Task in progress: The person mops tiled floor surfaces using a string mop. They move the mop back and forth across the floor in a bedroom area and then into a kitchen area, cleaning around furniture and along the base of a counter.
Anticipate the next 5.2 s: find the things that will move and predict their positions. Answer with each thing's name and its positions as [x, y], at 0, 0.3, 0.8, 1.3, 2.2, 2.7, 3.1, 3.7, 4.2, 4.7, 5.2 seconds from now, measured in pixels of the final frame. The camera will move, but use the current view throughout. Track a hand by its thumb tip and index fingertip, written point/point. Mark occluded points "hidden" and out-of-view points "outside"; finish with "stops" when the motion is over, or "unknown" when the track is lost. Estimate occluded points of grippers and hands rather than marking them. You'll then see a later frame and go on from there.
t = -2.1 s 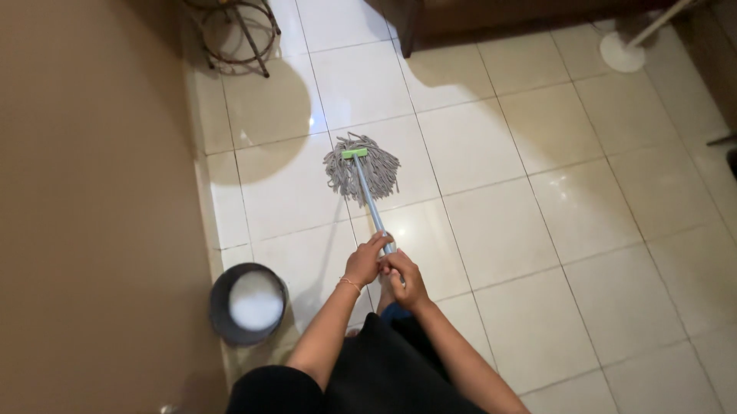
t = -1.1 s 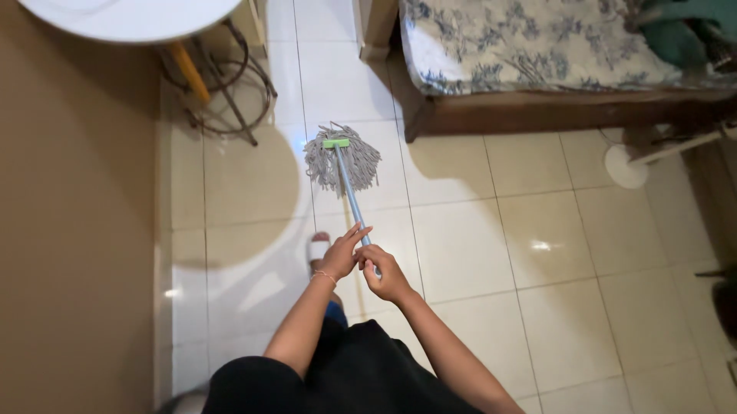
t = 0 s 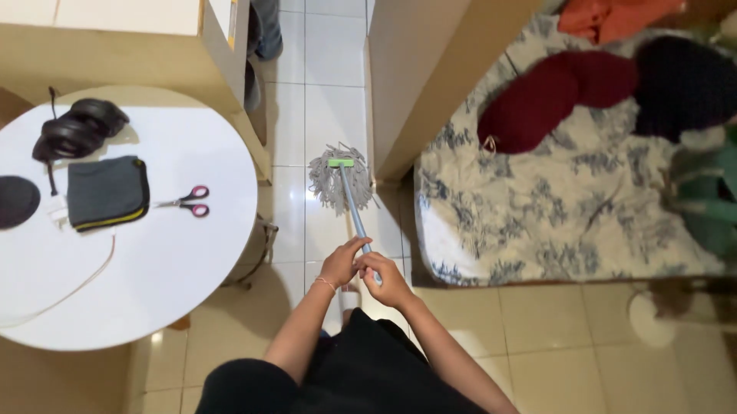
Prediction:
grey string mop with green clamp and blue-grey handle: [343, 175] [341, 107] outside outside outside outside outside outside outside outside outside
left hand: [357, 267]/[370, 241] [355, 203]/[365, 180] [338, 86]/[346, 64] outside outside outside outside outside outside outside outside
right hand: [366, 269]/[361, 277] [361, 187]/[358, 195] [337, 52]/[335, 59] outside outside outside outside outside outside outside outside

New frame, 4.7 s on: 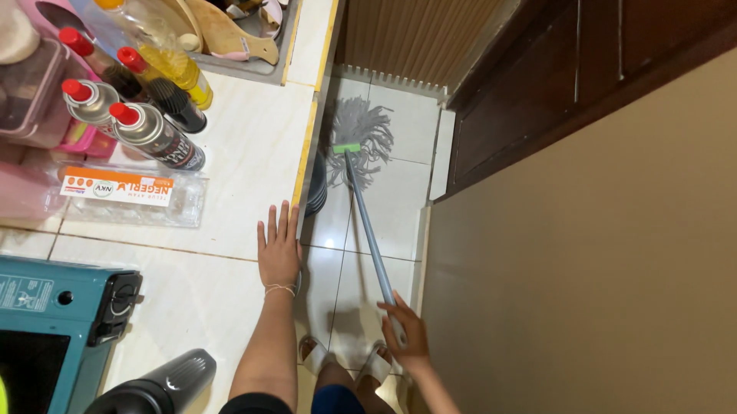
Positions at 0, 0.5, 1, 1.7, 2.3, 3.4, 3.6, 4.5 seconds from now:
grey string mop with green clamp and blue-grey handle: [349, 160] [339, 109] [337, 162] [338, 161] [333, 111] [372, 108] [385, 137] [410, 117]
right hand: [386, 320]/[378, 306] [364, 199]/[358, 192] [392, 301]/[383, 289] [403, 300]/[398, 288] [359, 191]/[352, 181] [392, 194]/[386, 186] [413, 266]/[410, 254] [418, 227]/[416, 222]

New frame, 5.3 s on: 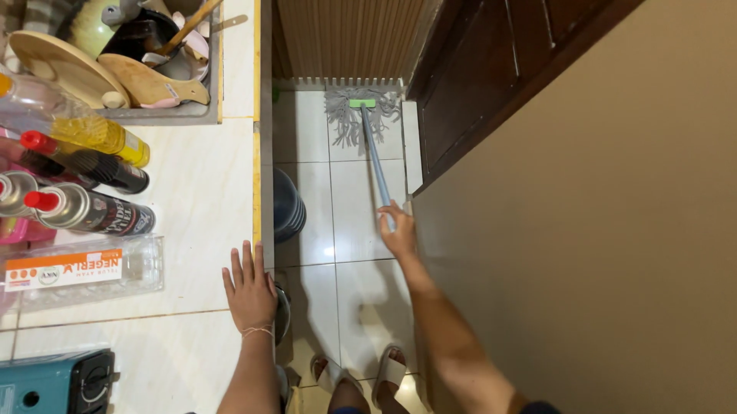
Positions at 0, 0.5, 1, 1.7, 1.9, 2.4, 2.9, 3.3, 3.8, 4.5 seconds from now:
grey string mop with green clamp and blue-grey handle: [365, 115] [380, 188] [378, 117] [384, 174] [384, 133] [392, 159] [391, 144] [393, 134] [383, 174] [362, 161]
right hand: [382, 216]/[376, 211] [413, 362]/[421, 357] [392, 200]/[386, 195] [409, 332]/[414, 312] [405, 236]/[401, 231] [434, 313]/[431, 305] [419, 265]/[421, 255] [419, 254]/[417, 249] [431, 349]/[426, 340] [387, 274]/[388, 261]

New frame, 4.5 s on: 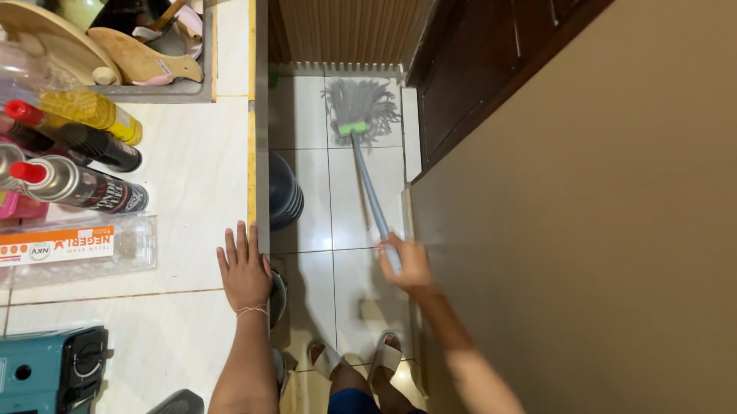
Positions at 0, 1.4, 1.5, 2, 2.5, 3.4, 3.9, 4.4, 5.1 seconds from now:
grey string mop with green clamp and blue-grey handle: [355, 139] [316, 147] [307, 125] [292, 124] [287, 143] [292, 167] [275, 107] [317, 179] [310, 126]
right hand: [378, 253]/[380, 240] [389, 297]/[380, 290] [370, 255]/[366, 248] [333, 257]/[329, 253] [368, 267]/[362, 260] [375, 336]/[367, 336] [317, 206]/[315, 198] [395, 375]/[393, 350] [367, 257]/[368, 251]

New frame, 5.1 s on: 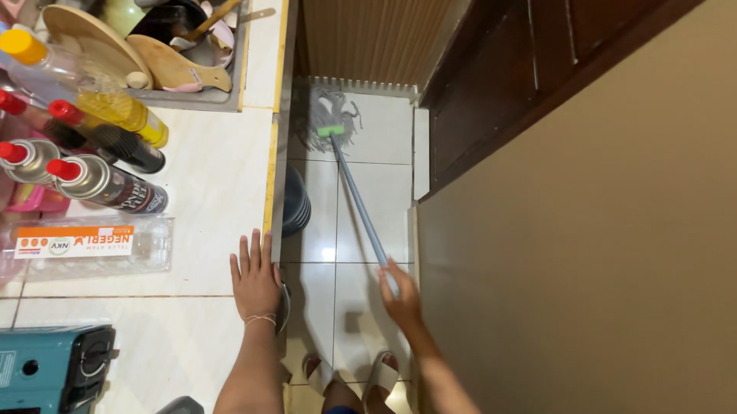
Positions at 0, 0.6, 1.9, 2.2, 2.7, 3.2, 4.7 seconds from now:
grey string mop with green clamp and blue-grey handle: [335, 143] [345, 139] [375, 123] [381, 179] [387, 124] [383, 189] [401, 140]
right hand: [382, 275]/[382, 269] [372, 269]/[375, 260] [395, 185]/[391, 185] [437, 293]/[424, 279] [401, 196]/[398, 192] [428, 340]/[426, 322] [419, 209]/[418, 203]

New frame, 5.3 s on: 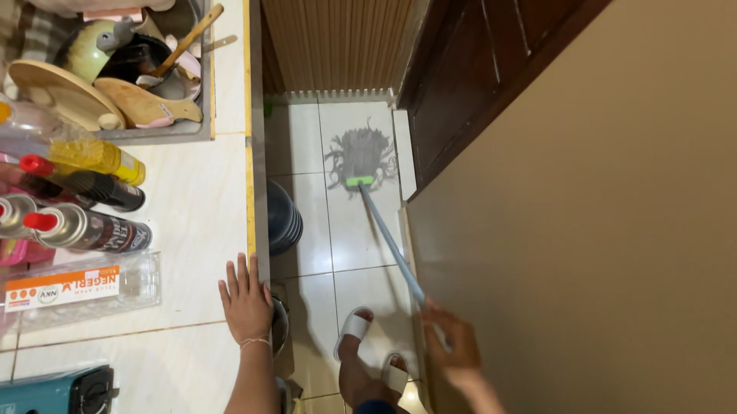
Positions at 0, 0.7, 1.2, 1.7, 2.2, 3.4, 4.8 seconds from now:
grey string mop with green clamp and blue-grey handle: [364, 191] [348, 117] [319, 196] [305, 192] [301, 205] [294, 197] [310, 194]
left hand: [264, 284]/[253, 255] [262, 284]/[250, 253] [376, 300]/[384, 264] [359, 278]/[349, 282] [349, 288]/[342, 289] [362, 291]/[355, 297] [367, 312]/[371, 299]
right hand: [426, 327]/[417, 315] [374, 213]/[366, 206] [357, 335]/[351, 327] [327, 312]/[322, 310] [328, 323]/[325, 317] [346, 325]/[340, 331] [349, 351]/[343, 348]

